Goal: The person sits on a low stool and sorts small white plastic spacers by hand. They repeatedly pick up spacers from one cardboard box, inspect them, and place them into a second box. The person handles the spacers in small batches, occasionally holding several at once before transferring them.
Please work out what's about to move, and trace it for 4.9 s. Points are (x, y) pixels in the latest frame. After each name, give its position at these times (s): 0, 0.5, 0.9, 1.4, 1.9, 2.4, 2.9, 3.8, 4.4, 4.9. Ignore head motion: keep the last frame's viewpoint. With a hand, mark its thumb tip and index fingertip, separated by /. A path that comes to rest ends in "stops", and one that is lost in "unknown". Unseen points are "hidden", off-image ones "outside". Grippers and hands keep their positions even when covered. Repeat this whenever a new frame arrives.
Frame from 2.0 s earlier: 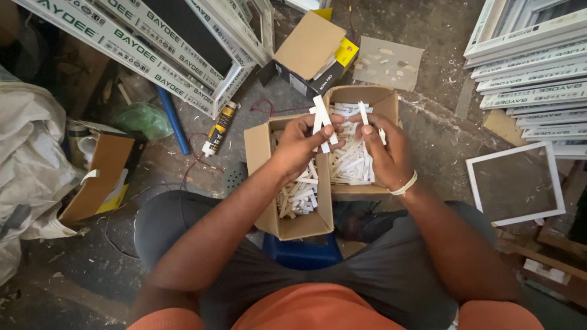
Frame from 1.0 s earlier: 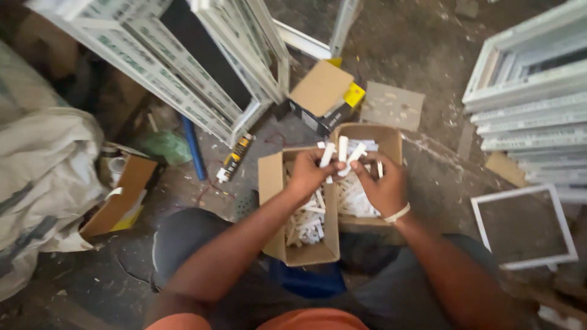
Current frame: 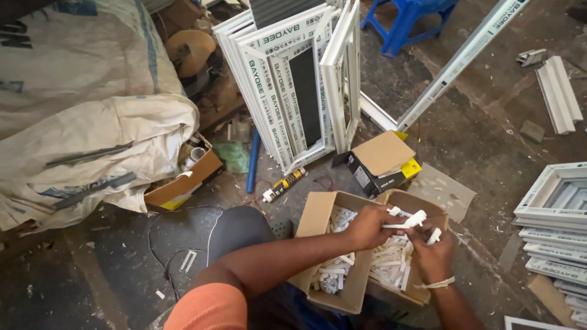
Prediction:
bunch of white plastic spacers: (402, 220) (398, 211) (397, 216) (403, 217) (405, 219) (401, 216) (399, 215) (372, 201) (370, 185) (393, 227)
white plastic spacer: (434, 237) (431, 230) (426, 229) (433, 234) (435, 234) (444, 225) (443, 227) (429, 235) stops
left hand: (400, 233)/(409, 219) (396, 222)/(401, 212) (382, 226)/(402, 214) (384, 225)/(408, 212) (398, 233)/(409, 218) (400, 230)/(406, 219) (392, 223)/(390, 217) (384, 200)/(402, 199) (384, 202)/(392, 198) (407, 243)/(407, 238)
right hand: (409, 229)/(413, 227) (408, 221)/(412, 217) (404, 223)/(409, 221) (407, 222)/(412, 221) (409, 223)/(408, 219) (425, 214)/(417, 211) (424, 214)/(424, 213) (411, 224)/(407, 223) (408, 229)/(406, 230) (416, 229)/(413, 219)

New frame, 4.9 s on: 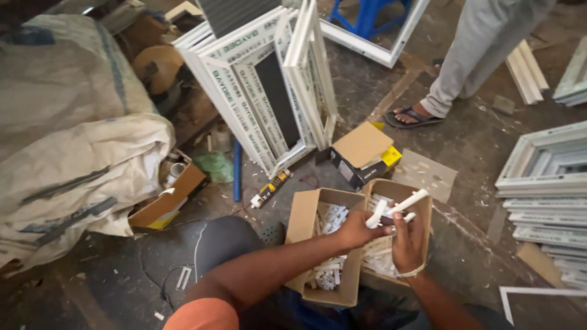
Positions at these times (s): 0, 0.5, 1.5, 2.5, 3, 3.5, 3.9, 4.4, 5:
bunch of white plastic spacers: (377, 215) (377, 218) (376, 200) (363, 185) (377, 173) (393, 173) (377, 174) (371, 182) (368, 186)
white plastic spacer: (408, 218) (438, 200) (424, 206) (404, 202) (396, 200) (416, 196) (405, 199) (403, 203) (396, 209)
left hand: (391, 230)/(391, 225) (388, 234)/(384, 230) (383, 213)/(383, 208) (366, 196)/(375, 197) (378, 181)/(388, 182) (398, 178)/(398, 183) (378, 179)/(384, 185) (374, 186)/(382, 191) (375, 188)/(386, 186)
right hand: (397, 215)/(394, 206) (423, 209)/(420, 205) (413, 204)/(406, 208) (382, 228)/(379, 219) (378, 189)/(388, 182) (395, 196)/(396, 191) (386, 201)/(389, 194) (383, 201)/(383, 195) (376, 207)/(377, 200)

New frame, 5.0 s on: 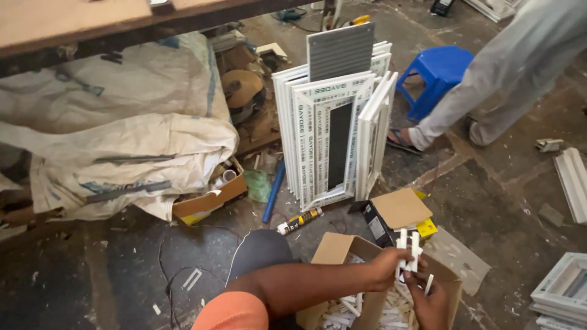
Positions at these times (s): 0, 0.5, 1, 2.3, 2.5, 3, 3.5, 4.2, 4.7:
bunch of white plastic spacers: (407, 251) (403, 259) (404, 255) (401, 252) (402, 254) (402, 242) (398, 252) (404, 258) (390, 250)
white plastic spacer: (429, 284) (429, 288) (431, 291) (440, 292) (442, 293) (465, 302) (455, 303) (435, 293) (448, 295)
left hand: (415, 256)/(426, 257) (409, 261)/(419, 258) (417, 267)/(420, 268) (413, 264)/(415, 265) (415, 266)/(416, 270) (413, 257)/(414, 256) (410, 264)/(416, 269) (415, 277)/(406, 269) (400, 261)/(398, 261)
right hand: (408, 275)/(410, 269) (409, 277)/(409, 274) (409, 280)/(414, 275) (417, 276)/(427, 272) (420, 275)/(426, 274) (445, 282)/(445, 285) (438, 291)/(433, 288) (458, 289)/(425, 274) (431, 291)/(425, 287)

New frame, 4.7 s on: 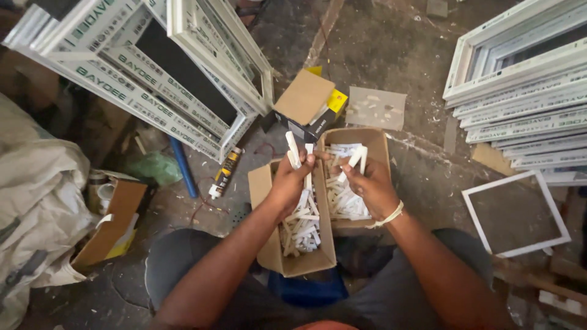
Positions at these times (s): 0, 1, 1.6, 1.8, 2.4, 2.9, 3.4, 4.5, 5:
bunch of white plastic spacers: (297, 154) (310, 152) (313, 143) (315, 146) (314, 144) (310, 142) (311, 160) (322, 156) (357, 258)
white plastic spacer: (363, 160) (363, 150) (353, 158) (354, 158) (352, 156) (357, 165) (364, 175) (358, 168) (386, 247)
left hand: (311, 159)/(310, 159) (315, 148)/(319, 143) (323, 153)/(323, 141) (328, 153)/(325, 139) (325, 154)/(323, 140) (328, 150)/(321, 136) (323, 166)/(328, 157) (329, 162)/(331, 150) (353, 267)/(367, 244)
right hand: (348, 167)/(343, 166) (342, 153)/(348, 147) (333, 162)/(339, 154) (331, 162)/(336, 152) (329, 162)/(335, 152) (297, 134)/(304, 123) (341, 171)/(346, 162) (332, 167)/(338, 164) (357, 243)/(363, 237)

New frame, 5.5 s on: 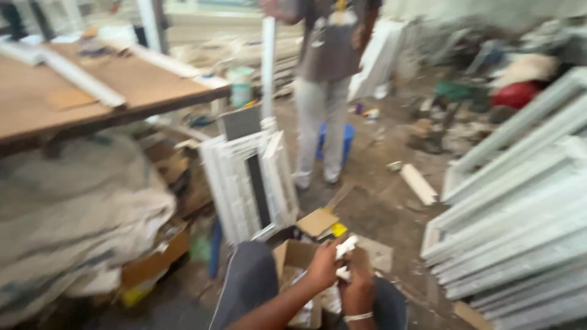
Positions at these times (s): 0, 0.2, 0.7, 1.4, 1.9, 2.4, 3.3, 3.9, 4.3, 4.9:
bunch of white plastic spacers: (346, 248) (335, 250) (317, 240) (347, 236) (330, 223) (318, 240) (316, 237) (305, 218) stops
white plastic spacer: (343, 273) (343, 275) (339, 270) (368, 268) (360, 236) hidden hidden (349, 238) (355, 237) (354, 240)
left hand: (345, 259)/(348, 237) (339, 257)/(341, 243) (325, 244)/(329, 232) (346, 247)/(350, 223) (324, 236)/(331, 201) (308, 250)/(320, 221) (305, 244)/(309, 236) (300, 225)/(304, 218) (304, 222)/(307, 214) (307, 220)/(305, 216)
right hand: (343, 273)/(349, 255) (334, 270)/(340, 263) (325, 258)/(325, 251) (341, 244)/(344, 230) (336, 228)/(336, 220) (318, 244)/(312, 231) (314, 236)/(308, 225) (332, 238)/(333, 233) (337, 235)/(339, 233) (336, 240)/(337, 238)

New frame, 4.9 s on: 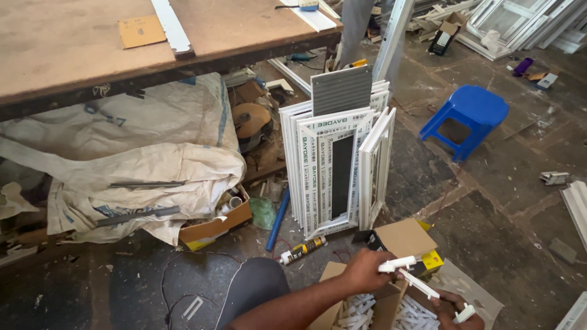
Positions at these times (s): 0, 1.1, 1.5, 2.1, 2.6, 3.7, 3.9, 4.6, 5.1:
bunch of white plastic spacers: (397, 265) (395, 267) (403, 294) (383, 274) (382, 278) (397, 300) (398, 299) (384, 282) (381, 281)
white plastic spacer: (465, 313) (462, 311) (439, 312) (440, 304) (445, 308) outside (433, 323) (442, 318) outside
left hand: (401, 278)/(401, 266) (399, 277)/(395, 273) (407, 303)/(399, 309) (392, 271)/(399, 274) (390, 271)/(404, 270) (382, 264)/(422, 282) (383, 265)/(423, 279) (388, 269)/(392, 278) (390, 284)/(392, 267)
right hand: (434, 298)/(437, 294) (436, 293)/(436, 288) (416, 300)/(418, 291) (443, 301)/(435, 290) (445, 309)/(445, 299) (454, 317)/(448, 302) (416, 317)/(421, 311) (419, 324)/(416, 319) outside/(498, 322)

